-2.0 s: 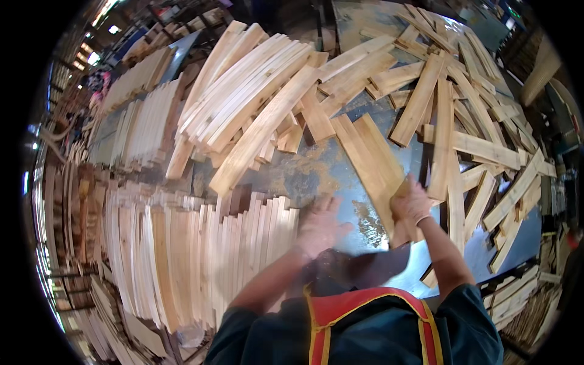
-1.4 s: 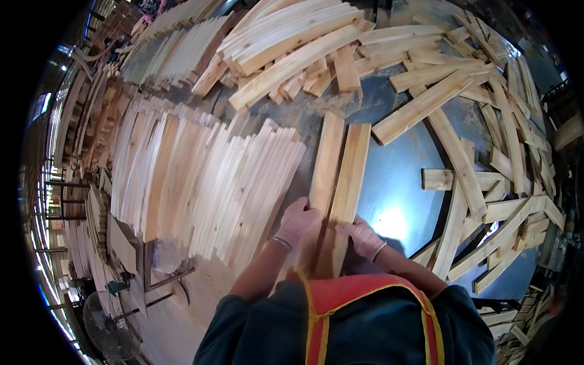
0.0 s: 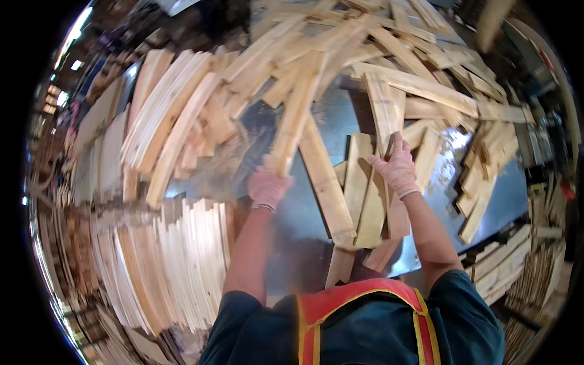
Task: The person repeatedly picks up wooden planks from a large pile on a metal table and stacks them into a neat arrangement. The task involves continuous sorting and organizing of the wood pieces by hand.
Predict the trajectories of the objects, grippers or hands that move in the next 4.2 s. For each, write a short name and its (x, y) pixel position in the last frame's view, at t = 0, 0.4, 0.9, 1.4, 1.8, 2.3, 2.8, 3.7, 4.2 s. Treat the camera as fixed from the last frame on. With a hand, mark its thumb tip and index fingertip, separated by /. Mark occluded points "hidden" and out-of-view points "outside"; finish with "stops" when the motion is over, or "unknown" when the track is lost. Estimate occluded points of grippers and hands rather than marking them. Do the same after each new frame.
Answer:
wooden plank: (297, 114) (277, 191) hidden hidden hidden hidden hidden hidden hidden
wooden plank: (387, 146) (359, 173) (248, 236) hidden hidden hidden hidden hidden hidden
wooden plank: (324, 178) (324, 178) (324, 178) (324, 178) (287, 180) hidden hidden hidden hidden
wooden plank: hidden hidden (344, 221) (344, 221) (338, 220) (246, 253) hidden hidden hidden
wooden plank: hidden hidden (404, 209) (404, 209) (404, 209) (404, 209) (404, 207) (328, 223) (328, 223)
wooden plank: hidden hidden hidden hidden hidden (414, 171) (414, 171) (386, 229) (256, 265)
left hand: (288, 181)/(267, 158) (293, 269)/(291, 246) (264, 294)/(244, 279) (303, 264)/(278, 242) (291, 240)/(268, 222) (272, 294)/(252, 279) (298, 282)/(286, 260) (284, 282)/(267, 264) (280, 292)/(259, 278)
right hand: (377, 161)/(398, 135) (353, 189)/(359, 157) (254, 254)/(254, 239) (309, 264)/(310, 251) (341, 204)/(345, 189) (260, 269)/(260, 251) (390, 175)/(406, 148) (387, 202)/(387, 191) (265, 251)/(270, 242)

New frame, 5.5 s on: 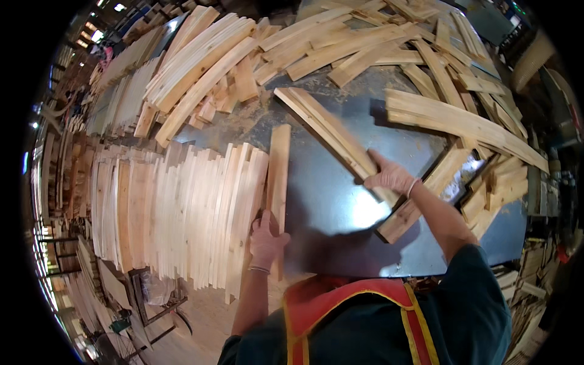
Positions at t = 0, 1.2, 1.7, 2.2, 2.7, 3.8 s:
wooden plank: (426, 190) (404, 191) (392, 195) hidden hidden hidden
bunch of wooden planks: hidden (490, 143) (467, 134) (305, 233) hidden hidden
wooden plank: hidden (401, 124) (401, 124) (401, 124) (399, 125) (303, 210)
left hand: (285, 237)/(263, 212) (346, 247)/(335, 210) (318, 243)/(318, 216) (287, 283)/(282, 264) (295, 267)/(284, 247) (310, 263)/(295, 235)
right hand: (365, 185)/(370, 148) (399, 192)/(399, 159) (449, 149)/(459, 133) (290, 204)/(298, 209) (410, 134)/(404, 112) (308, 246)/(303, 237)

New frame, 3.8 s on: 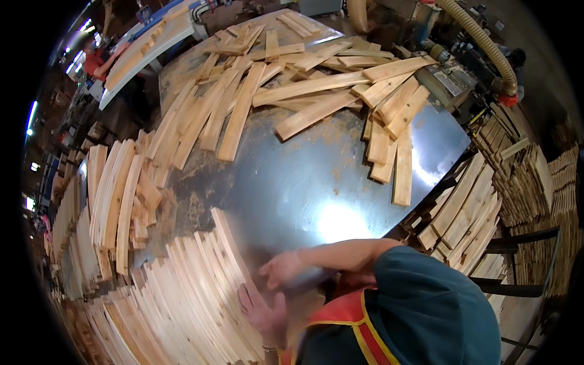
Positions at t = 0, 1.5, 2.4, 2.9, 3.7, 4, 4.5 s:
bunch of wooden planks: hidden (316, 201) (258, 279) hidden hidden hidden hidden
wooden plank: hidden hidden hidden (202, 261) (135, 345) hidden hidden
left hand: (278, 296)/(247, 283) (307, 287)/(302, 279) (272, 355)/(255, 359) (229, 296)/(222, 295) (157, 363)/(157, 362) outside (252, 299)/(238, 297)
right hand: (274, 285)/(268, 281) (299, 189)/(306, 183) (222, 237)/(212, 221) (239, 234)/(235, 220) (263, 283)/(263, 257) (249, 256)/(250, 232) (200, 230)/(203, 222)

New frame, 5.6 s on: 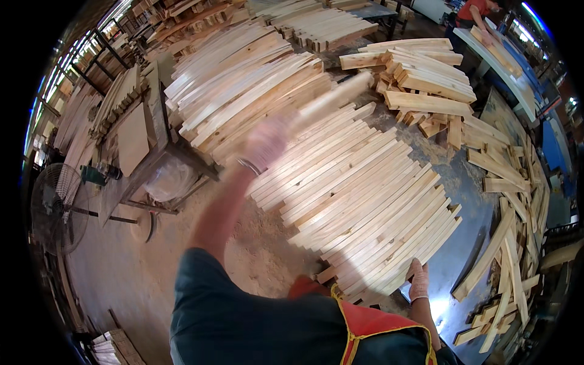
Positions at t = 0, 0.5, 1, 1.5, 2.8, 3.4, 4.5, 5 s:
wooden plank: (310, 112) (258, 115) hidden hidden hidden hidden hidden hidden
wide bundle of planks: (392, 233) (392, 233) (408, 244) (421, 248) (295, 169) (296, 153) hidden hidden
left hand: (288, 135)/(292, 119) (227, 154)/(212, 134) (333, 272)/(335, 272) (414, 235)/(387, 218) (256, 139)/(257, 133) (218, 160)/(211, 160) (459, 256)/(458, 231) (461, 263)/(460, 251)
right hand: (416, 259)/(418, 255) (408, 261)/(409, 260) (422, 261)/(426, 254) (441, 252)/(439, 261) (318, 208)/(334, 192) (310, 180)/(327, 181) outside outside

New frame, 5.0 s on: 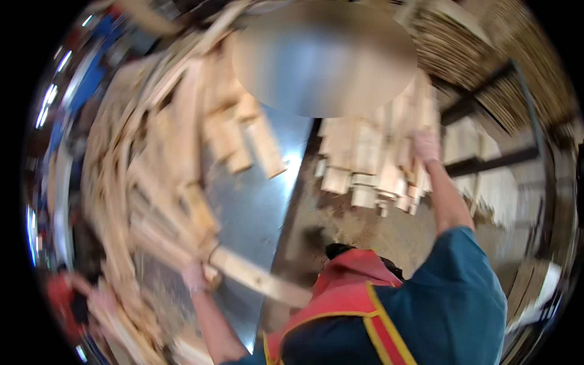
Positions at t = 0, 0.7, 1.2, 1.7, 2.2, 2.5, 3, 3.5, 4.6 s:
bunch of wooden planks: (173, 251) (198, 323) (207, 340) hidden hidden hidden hidden hidden hidden
wooden plank: hidden hidden (171, 255) (198, 339) (207, 291) (203, 283) (205, 288) (218, 339) hidden
wooden plank: hidden hidden hidden (187, 296) (307, 127) (437, 134) (424, 144) hidden hidden
wooden plank: hidden hidden hidden hidden hidden hidden hidden (181, 255) (182, 287)
left hand: (199, 255)/(193, 252) (244, 346)/(236, 346) (251, 356)/(235, 353) (213, 349)/(200, 343) (207, 280)/(192, 284) (204, 266)/(190, 275) (201, 284)/(194, 283) (232, 345)/(221, 344) (218, 302)/(204, 302)
right hand: (410, 132)/(419, 126) (250, 258)/(240, 236) (200, 264)/(185, 247) (215, 315)/(204, 300) (318, 210)/(327, 180) (423, 148)/(435, 140) (403, 146)/(409, 132) (257, 284)/(246, 269) (193, 263)/(186, 257)

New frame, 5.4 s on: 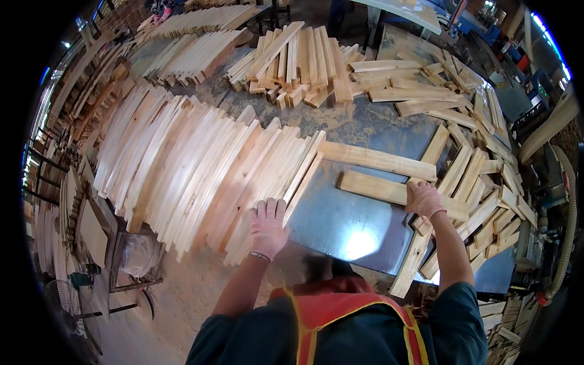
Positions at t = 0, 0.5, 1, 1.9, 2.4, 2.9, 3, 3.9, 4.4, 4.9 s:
wooden plank: (397, 193) (301, 193) hidden hidden hidden hidden hidden hidden hidden hidden
wooden plank: (376, 160) (376, 160) (396, 152) (326, 112) (326, 112) (326, 112) (326, 112) (327, 194) hidden hidden
wooden plank: (276, 49) (276, 49) (276, 49) (255, 38) (259, 51) (274, 54) hidden hidden hidden hidden
narrow bundle of planks: hidden hidden hidden hidden hidden hidden hidden hidden (293, 210) (303, 202)
left hand: (287, 226)/(280, 201) (300, 229)/(290, 203) (294, 220)/(293, 205) (253, 67)/(248, 65) (252, 66)/(257, 69) (272, 82)/(266, 78) (273, 86)/(268, 75) (297, 236)/(291, 216) (243, 273)/(261, 269) (291, 211)/(274, 205)
right hand: (408, 209)/(411, 186) (312, 219)/(311, 213) (407, 175)/(412, 160) (353, 85)/(361, 85) (316, 69)/(325, 65) (354, 102)/(361, 89) (387, 127)/(396, 107) (317, 203)/(328, 194) (304, 221)/(313, 210) (317, 201)/(326, 197)

